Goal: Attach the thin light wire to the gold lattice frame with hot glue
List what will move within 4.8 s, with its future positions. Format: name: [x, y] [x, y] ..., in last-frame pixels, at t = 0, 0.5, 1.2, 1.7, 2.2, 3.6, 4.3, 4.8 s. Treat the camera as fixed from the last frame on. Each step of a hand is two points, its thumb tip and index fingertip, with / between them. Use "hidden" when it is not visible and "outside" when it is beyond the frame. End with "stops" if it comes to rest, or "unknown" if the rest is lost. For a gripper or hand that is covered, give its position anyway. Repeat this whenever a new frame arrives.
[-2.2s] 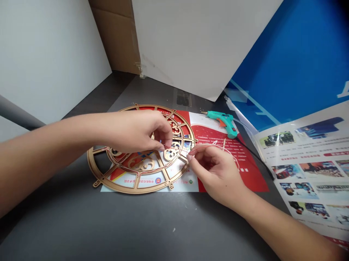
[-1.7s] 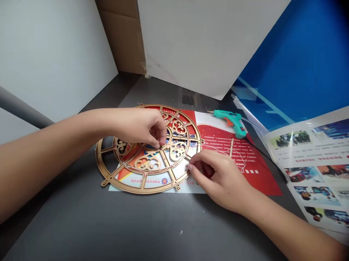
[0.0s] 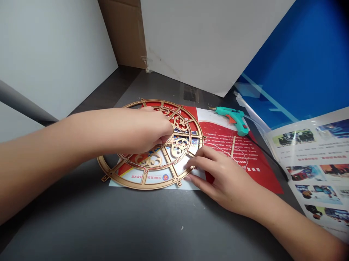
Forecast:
thin light wire: [177, 161] [178, 160] [178, 161] [180, 161] [180, 161] [181, 162] [177, 137] [173, 137]
right hand: [188, 173]/[189, 174] [188, 173]/[189, 173] [187, 174]/[188, 174] [189, 174]/[189, 175] [190, 173]/[189, 175] [190, 175]/[188, 176] [186, 137]/[184, 147] [179, 144]/[174, 140]

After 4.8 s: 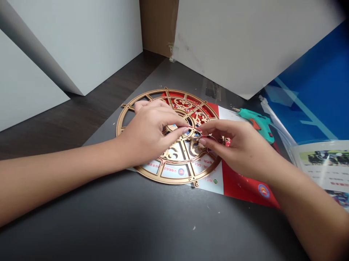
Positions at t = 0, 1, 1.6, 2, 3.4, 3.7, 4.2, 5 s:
left hand: [187, 128]/[188, 133] [185, 131]/[187, 135] [184, 133]/[187, 135] [185, 136]/[186, 139] [181, 135]/[179, 140] [180, 134]/[181, 140] [181, 132]/[179, 139] [183, 131]/[180, 139]
right hand: [199, 138]/[193, 133] [200, 127]/[191, 130] [198, 126]/[189, 129] [198, 126]/[189, 129] [209, 165]/[201, 175] [210, 164]/[205, 174] [209, 164]/[203, 173] [207, 164]/[203, 177]

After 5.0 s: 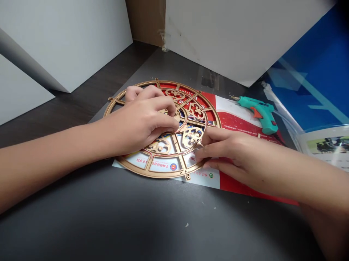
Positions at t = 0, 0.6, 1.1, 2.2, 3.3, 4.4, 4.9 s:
left hand: [174, 125]/[174, 134] [175, 122]/[173, 135] [166, 130]/[168, 137] [167, 142]/[166, 141] [177, 128]/[177, 124] [175, 134]/[181, 124] [176, 133]/[179, 129]

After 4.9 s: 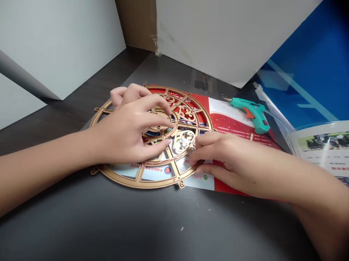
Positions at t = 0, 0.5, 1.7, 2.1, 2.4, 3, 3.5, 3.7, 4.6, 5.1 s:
gold circular lattice frame: [153, 129] [153, 129] [153, 129] [153, 129] [153, 129] [153, 129] [159, 137] [158, 138] [161, 138] [167, 144]
teal hot glue gun: [254, 110] [254, 110] [261, 93] [260, 82] [239, 92] [223, 106] [226, 100] [224, 107] [238, 105] [219, 119]
thin light wire: [178, 125] [179, 127] [179, 127] [179, 127] [179, 128] [179, 128] [182, 152] stops
left hand: [170, 137]/[173, 132] [155, 129]/[165, 136] [150, 127]/[158, 130] [150, 125]/[157, 130] [155, 135]/[156, 140] [155, 138]/[158, 146] [131, 107]/[130, 98] [130, 104]/[133, 96] [130, 95]/[131, 88] [142, 99]/[141, 88]
right hand: [196, 165]/[188, 176] [199, 168]/[190, 174] [259, 108]/[258, 112] [250, 108]/[253, 103] [220, 108]/[232, 114] [211, 121]/[227, 126] [215, 110]/[233, 119] [213, 116]/[232, 125] [221, 115]/[242, 123] [212, 125]/[229, 133]

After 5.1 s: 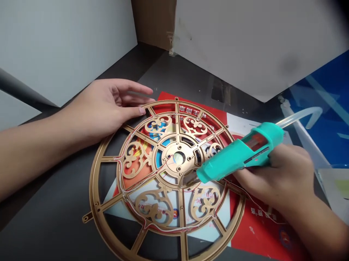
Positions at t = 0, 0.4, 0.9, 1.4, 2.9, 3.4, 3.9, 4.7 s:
teal hot glue gun: [248, 153] [246, 156] [247, 156] [247, 156] [246, 157] [248, 158] [251, 153] [282, 102]
left hand: [152, 110]/[152, 96] [149, 112]/[153, 102] [150, 112]/[155, 106] [149, 112]/[153, 108] [149, 111]/[150, 112] [149, 111]/[151, 112] [149, 111]/[150, 112] [153, 110]/[149, 115]
right hand: [236, 156]/[262, 175] [238, 156]/[261, 175] [239, 157]/[266, 177] [241, 157]/[268, 176] [241, 156]/[266, 177] [239, 154]/[261, 177] [238, 153]/[264, 177] [262, 128]/[268, 125]

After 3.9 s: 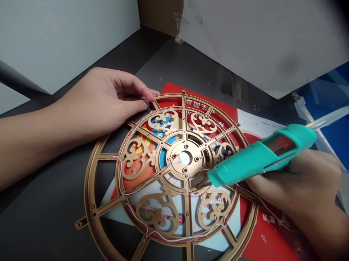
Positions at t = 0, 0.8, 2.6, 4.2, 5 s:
teal hot glue gun: [267, 154] [307, 97] [266, 120] stops
thin wooden stick: hidden [289, 195] [289, 195] hidden outside
thin light wire: [203, 186] [203, 186] [203, 186] [210, 174] [211, 176]
left hand: [151, 103]/[153, 104] [156, 102]/[152, 107] [161, 183]/[183, 193] [165, 186]/[170, 197] [167, 194]/[170, 199]
right hand: [252, 154]/[280, 182] [277, 127]/[285, 123] [317, 200]/[308, 204] unknown

